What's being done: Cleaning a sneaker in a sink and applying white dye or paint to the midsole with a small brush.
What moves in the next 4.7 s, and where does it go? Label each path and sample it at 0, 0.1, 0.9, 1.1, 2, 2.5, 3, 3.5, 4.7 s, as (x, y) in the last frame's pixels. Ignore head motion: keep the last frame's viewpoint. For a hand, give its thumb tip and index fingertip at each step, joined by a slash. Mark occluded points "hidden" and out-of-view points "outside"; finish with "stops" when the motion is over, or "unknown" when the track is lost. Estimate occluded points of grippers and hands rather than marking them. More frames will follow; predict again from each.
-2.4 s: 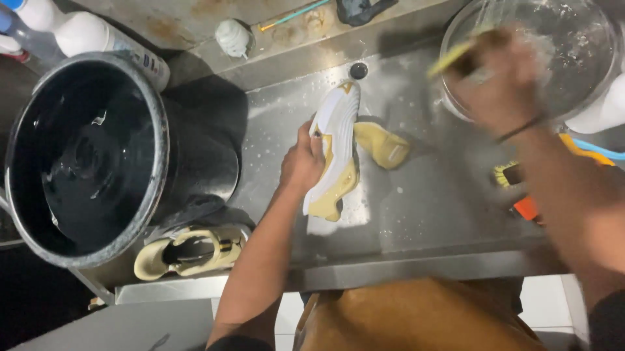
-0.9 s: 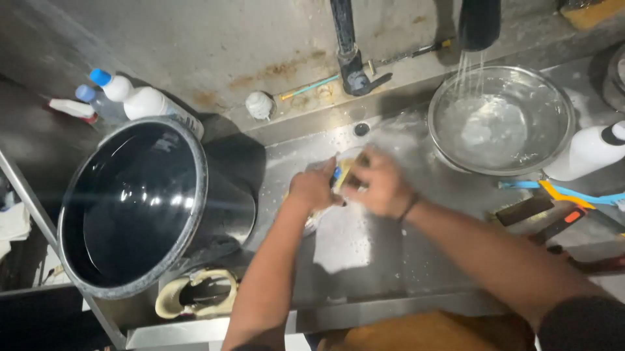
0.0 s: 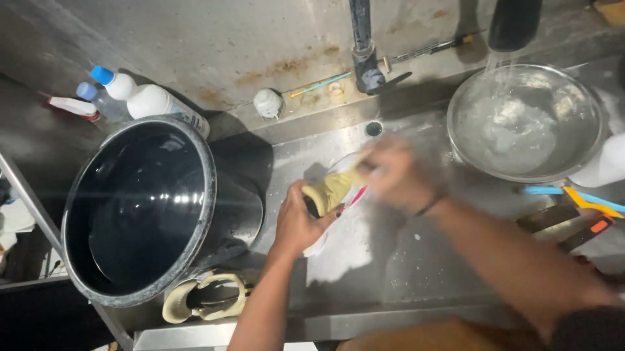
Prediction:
wooden scrub brush with yellow bristles: (365, 164) (330, 193) (372, 155) (431, 196) hidden hidden (500, 234) stops
small glass cup: (268, 102) (268, 102) (268, 102) (268, 102) (268, 102) (262, 83) (384, 158) (411, 180) (411, 180)
white plastic bottle with label: (161, 107) (161, 107) (161, 107) (161, 107) (161, 107) (161, 107) (161, 107) (161, 107) (248, 92)
blue bottle cap: (102, 75) (102, 75) (102, 75) (102, 75) (102, 75) (102, 75) (102, 75) (102, 75) (211, 13)
left hand: (336, 213)/(306, 181) (332, 215)/(301, 192) (330, 218)/(305, 195) (321, 212)/(296, 187) (273, 198)/(274, 188) (279, 196)/(280, 185) (273, 200)/(272, 189) (283, 195)/(284, 183) (278, 196)/(267, 179)
right hand: (354, 170)/(360, 161) (325, 195)/(329, 182) (358, 160)/(370, 147) (419, 212)/(423, 195) (287, 122)/(285, 110) (257, 82)/(266, 60) (382, 179)/(387, 139) (371, 172)/(357, 130) (207, 30)/(223, 1)

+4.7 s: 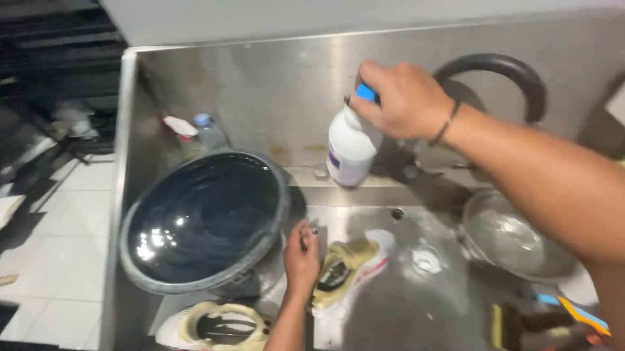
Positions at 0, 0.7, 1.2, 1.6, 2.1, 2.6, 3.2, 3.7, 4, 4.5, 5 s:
white plastic bottle with label: (351, 144) (416, 300) (398, 308) (398, 306) (400, 305) (402, 303) (405, 304) (416, 298) (412, 283) (344, 189) (286, 147)
blue bottle cap: (365, 94) (453, 259) (482, 246) (500, 248) (509, 246) (510, 246) (508, 247) (472, 256) (450, 240) (339, 149) (285, 120)
left hand: (319, 237)/(314, 221) (432, 332)/(415, 272) (421, 330)/(400, 273) (416, 326)/(398, 273) (418, 320)/(397, 273) (417, 319)/(395, 273) (416, 321)/(396, 273) (420, 320)/(405, 264) (418, 307)/(403, 246) (364, 215)/(328, 176) (302, 157)/(270, 148)
right hand: (353, 101)/(368, 91) (449, 266)/(437, 242) (475, 253)/(469, 238) (488, 253)/(483, 241) (499, 253)/(492, 241) (499, 254)/(492, 241) (496, 254)/(489, 242) (458, 256)/(442, 242) (439, 235)/(432, 233) (387, 143)/(426, 151) (368, 174)/(369, 170)

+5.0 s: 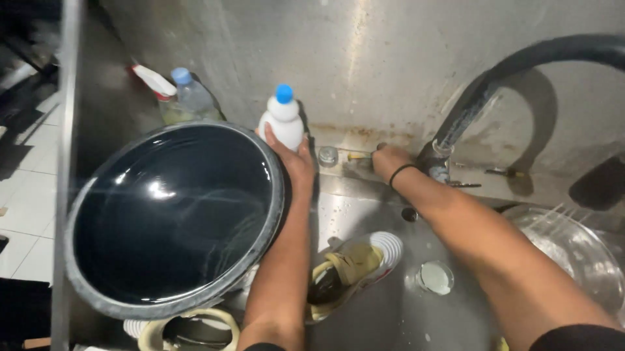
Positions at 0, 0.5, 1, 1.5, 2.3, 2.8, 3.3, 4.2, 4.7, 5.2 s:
yellow and white sneaker: (352, 274) (352, 274) (352, 274) (352, 274) (352, 274) (352, 265) (339, 267) (339, 267) (350, 265) (342, 277)
white plastic bottle with label: (283, 127) (266, 118) (279, 128) stops
blue bottle cap: (284, 94) (256, 78) (265, 79) (265, 79) (265, 79) (265, 79) (265, 79) (265, 79) hidden hidden
thin teal paintbrush: (366, 157) (426, 233) (496, 279) (487, 274) (460, 274) (459, 272) (466, 275) (468, 279) (468, 282) (471, 277)
left hand: (304, 135)/(264, 123) (289, 145)/(258, 136) (455, 285)/(458, 279) (431, 275)/(426, 274) (401, 273)/(390, 261) (327, 278)/(326, 273) (452, 254)/(447, 248) (357, 204)/(364, 190) (333, 291)/(329, 276) (314, 296)/(334, 284)
right hand: (379, 158)/(381, 154) (428, 235)/(420, 223) (493, 272)/(480, 271) (483, 270)/(473, 280) (458, 276)/(455, 282) (459, 272)/(457, 270) (465, 275)/(472, 276) (463, 282)/(459, 280) (466, 283)/(460, 279) (466, 282)/(466, 286)

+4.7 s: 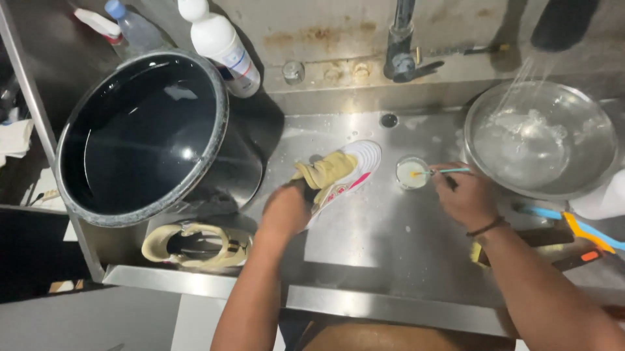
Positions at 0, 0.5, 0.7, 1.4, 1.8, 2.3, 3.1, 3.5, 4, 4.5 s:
yellow and white sneaker: (332, 178) (325, 190) (326, 193) (321, 196) stops
thin teal paintbrush: (440, 172) (447, 168) (448, 169) (408, 191) (405, 194) (402, 195) (400, 196) (401, 195) (401, 194) (397, 201)
left hand: (306, 198)/(304, 187) (289, 205)/(308, 193) (280, 197)/(297, 194) (308, 187)/(292, 187) (306, 188)/(295, 191) (298, 189)/(310, 189) stops
right hand: (437, 172)/(433, 170) (442, 174)/(444, 178) (443, 169)/(438, 170) (401, 189)/(399, 195) (396, 193)/(396, 198) (393, 193)/(396, 202) (393, 193)/(395, 202) (395, 191)/(396, 200) (394, 192)/(396, 201) (391, 196)/(393, 205)

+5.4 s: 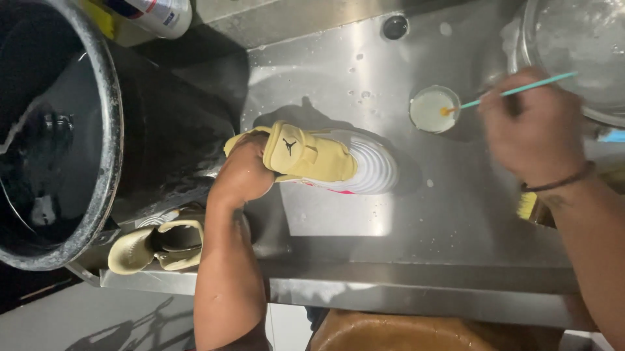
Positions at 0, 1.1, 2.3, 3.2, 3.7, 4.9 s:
thin teal paintbrush: (509, 93) (411, 147) (431, 135) (401, 153) (400, 153) (400, 161)
left hand: (280, 165)/(285, 168) (279, 161)/(290, 154) (280, 161)/(289, 156) (281, 158)/(290, 152) (281, 158)/(290, 151) (277, 160)/(284, 151)
right hand: (489, 97)/(488, 101) (399, 149)/(400, 150) (415, 141)/(417, 140) (399, 151)/(397, 148) (392, 158)/(388, 156) (394, 166)/(391, 163)

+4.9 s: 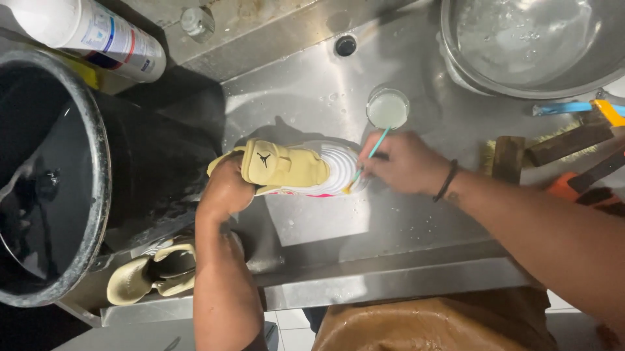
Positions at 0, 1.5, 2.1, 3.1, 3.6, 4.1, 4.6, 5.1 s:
thin teal paintbrush: (368, 159) (382, 138) (358, 181) (415, 97) (378, 150) (377, 146) (369, 147) (361, 160)
left hand: (258, 174)/(263, 166) (261, 175)/(264, 166) (259, 172)/(264, 165) (254, 163)/(258, 160) (222, 140)/(228, 146) (232, 136)/(252, 157) (247, 152)/(261, 138) (257, 152)/(274, 132)
right hand: (363, 164)/(360, 162) (378, 145)/(378, 148) (355, 183)/(359, 185) (411, 101)/(409, 101) (376, 152)/(372, 152) (374, 150)/(370, 150) (365, 153)/(360, 154) (353, 164)/(354, 165)

